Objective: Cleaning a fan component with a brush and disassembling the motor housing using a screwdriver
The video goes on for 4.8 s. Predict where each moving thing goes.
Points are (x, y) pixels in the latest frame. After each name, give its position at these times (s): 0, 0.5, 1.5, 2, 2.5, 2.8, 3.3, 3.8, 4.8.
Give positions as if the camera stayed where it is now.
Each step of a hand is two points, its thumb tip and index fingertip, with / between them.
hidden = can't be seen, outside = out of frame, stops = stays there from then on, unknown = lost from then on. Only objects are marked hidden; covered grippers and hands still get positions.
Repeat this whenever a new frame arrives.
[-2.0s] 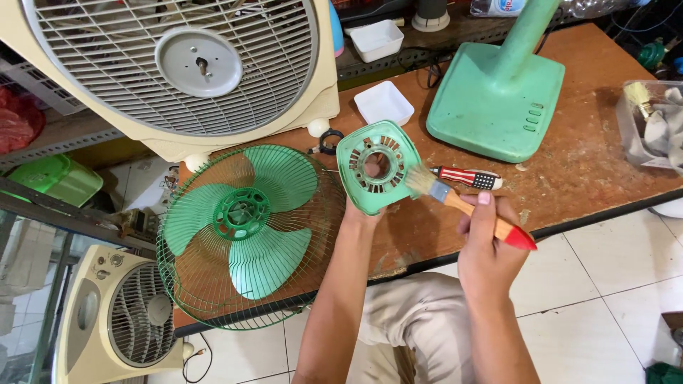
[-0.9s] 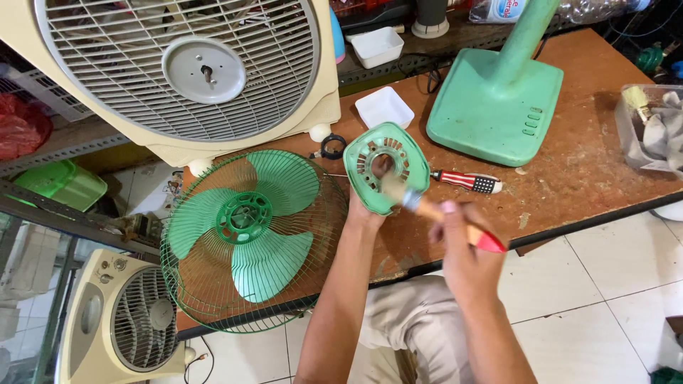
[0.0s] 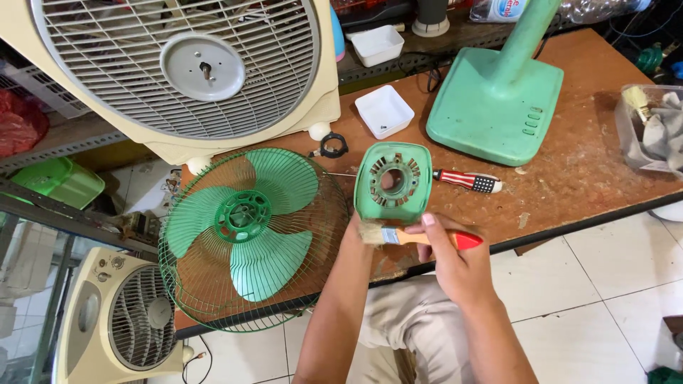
wooden paintbrush with red tip: (418, 236) (440, 209) (444, 198) (448, 205) (444, 188) (480, 187) (513, 191) (453, 195) (469, 200)
green vented motor cover: (393, 182) (392, 187) (390, 189) (383, 184) (400, 174) (439, 183) (417, 157) (426, 154) (411, 148)
left hand: (343, 189)/(351, 187) (346, 190)/(354, 188) (345, 183)/(353, 182) (377, 158)/(386, 157) (390, 157)/(396, 157) (391, 164)/(408, 159) (395, 159)/(398, 152) (404, 160)/(405, 154) (376, 156)/(386, 145)
right hand: (424, 217)/(402, 230) (455, 209)/(431, 201) (451, 200)/(434, 194) (454, 198)/(440, 219) (416, 214)/(433, 190) (448, 210)/(466, 192) (501, 199)/(499, 184) (454, 205)/(451, 182) (464, 205)/(452, 197)

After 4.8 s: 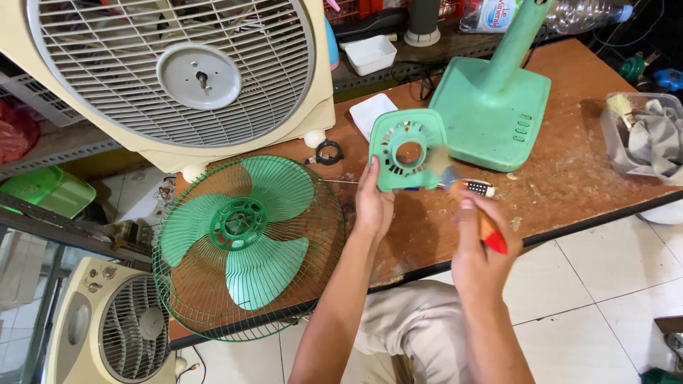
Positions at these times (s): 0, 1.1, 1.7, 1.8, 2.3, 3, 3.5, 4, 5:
wooden paintbrush with red tip: (466, 199) (430, 205) (439, 209) (434, 208) (448, 210) (481, 194) (466, 219) (457, 204) (415, 208)
green vented motor cover: (408, 150) (405, 134) (416, 143) (424, 152) (428, 158) (416, 161) (409, 154) (405, 150) (364, 144)
left hand: (374, 158)/(383, 147) (377, 162)/(385, 145) (389, 168)/(392, 148) (400, 181)/(398, 155) (412, 196)/(405, 157) (398, 174)/(391, 152) (391, 169)/(386, 153) (389, 166)/(382, 153) (336, 165)/(330, 152)
right hand: (461, 204)/(450, 196) (433, 208)/(422, 197) (445, 217)/(432, 204) (434, 216)/(423, 202) (449, 208)/(437, 200) (492, 202)/(483, 190) (467, 211)/(456, 209) (457, 208)/(444, 204) (413, 229)/(408, 195)

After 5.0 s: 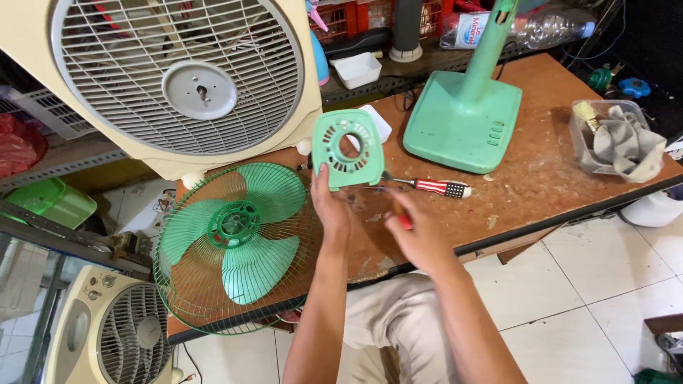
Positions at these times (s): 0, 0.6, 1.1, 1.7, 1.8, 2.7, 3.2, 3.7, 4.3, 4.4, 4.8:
wooden paintbrush with red tip: (397, 207) (360, 213) (371, 217) (375, 224) stops
green vented motor cover: (348, 148) (319, 173) (321, 179) (430, 179) (462, 161) outside outside outside outside outside outside
left hand: (322, 167)/(318, 157) (294, 198)/(286, 187) (306, 207)/(290, 187) (404, 206)/(394, 180) (419, 184)/(411, 157) outside outside outside outside outside outside
right hand: (390, 221)/(386, 192) (365, 248)/(360, 225) (380, 243)/(389, 219) (482, 187)/(493, 152) (513, 169)/(527, 136) outside outside outside outside outside outside

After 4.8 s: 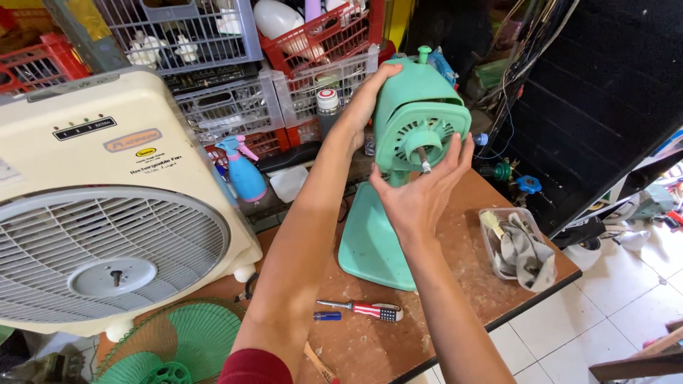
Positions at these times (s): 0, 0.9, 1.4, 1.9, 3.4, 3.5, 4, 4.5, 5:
left hand: (398, 66)/(408, 75) (398, 70)/(389, 83) (391, 68)/(386, 62) (405, 111)/(403, 77) (384, 165)/(374, 153) (382, 165)/(371, 153) (344, 209)/(337, 195) (317, 315)/(310, 296) (303, 342)/(304, 322)
right hand: (377, 163)/(456, 134) (387, 171)/(456, 119) (465, 142)/(482, 110) (459, 133)/(466, 117) (412, 173)/(460, 135) (415, 175)/(461, 137) (416, 238)/(426, 221) (355, 322)/(364, 311) (368, 323)/(373, 308)

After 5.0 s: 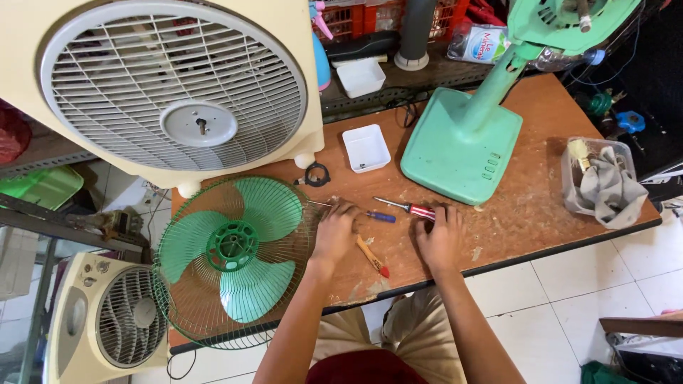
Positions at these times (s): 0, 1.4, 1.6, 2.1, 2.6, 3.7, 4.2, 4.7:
screwdriver with American flag handle: (418, 211) (418, 211) (418, 211) (418, 211) (418, 223) (438, 277) (447, 288) (459, 307)
small metal screw: (362, 166) hidden (372, 186) (365, 162) (354, 178) (358, 245) (369, 259) (397, 270)
left hand: (355, 229)/(359, 212) (372, 188)/(371, 187) (377, 193)/(378, 193) (362, 163)/(367, 153) (351, 185)/(354, 173) (355, 252)/(355, 240) (362, 261)/(371, 253) (395, 274)/(404, 263)
right hand: (423, 224)/(432, 211) (420, 221)/(430, 208) (420, 221)/(430, 208) (421, 223)/(430, 211) (424, 233)/(432, 222) (461, 293)/(463, 276) (464, 311)/(463, 289) (477, 328)/(466, 308)

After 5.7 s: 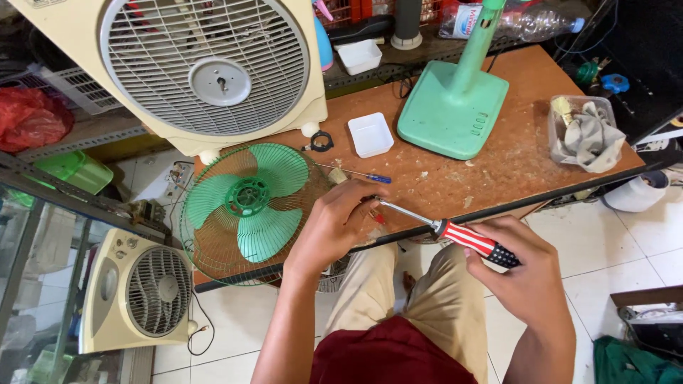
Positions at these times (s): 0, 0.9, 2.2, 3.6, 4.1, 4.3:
screwdriver with American flag handle: (451, 231) (542, 141) outside outside (598, 17) (560, 26)
small metal screw: (377, 199) (500, 46) outside outside outside outside
left hand: (374, 202)/(385, 194) (499, 48)/(507, 41) outside outside outside outside
right hand: (470, 249)/(468, 229) (554, 156)/(548, 141) outside outside (619, 35)/(605, 27) (573, 42)/(569, 36)

